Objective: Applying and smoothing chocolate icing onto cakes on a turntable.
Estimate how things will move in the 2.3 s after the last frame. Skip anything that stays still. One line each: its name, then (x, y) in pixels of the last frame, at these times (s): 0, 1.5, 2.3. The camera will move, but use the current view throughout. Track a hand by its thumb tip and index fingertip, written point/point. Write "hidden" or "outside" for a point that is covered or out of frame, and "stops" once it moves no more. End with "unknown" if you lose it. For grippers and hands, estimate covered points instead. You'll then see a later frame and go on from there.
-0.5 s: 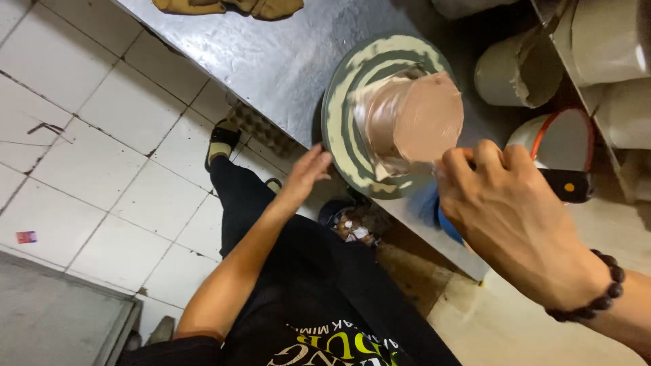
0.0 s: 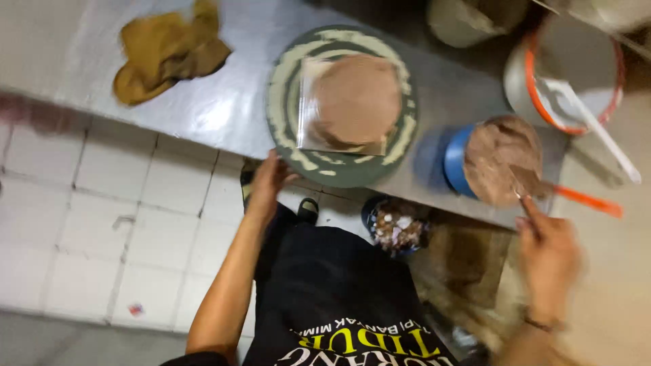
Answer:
metal icing spatula with black handle: (523, 197) (399, 157) (393, 158)
chocolate-iced cake on square board: (353, 101) (334, 95) (338, 94)
left hand: (272, 155)/(291, 153) (338, 193)/(331, 188) (294, 161)/(287, 162)
right hand: (524, 227)/(528, 202) (419, 206)/(410, 178) (411, 209)/(401, 180)

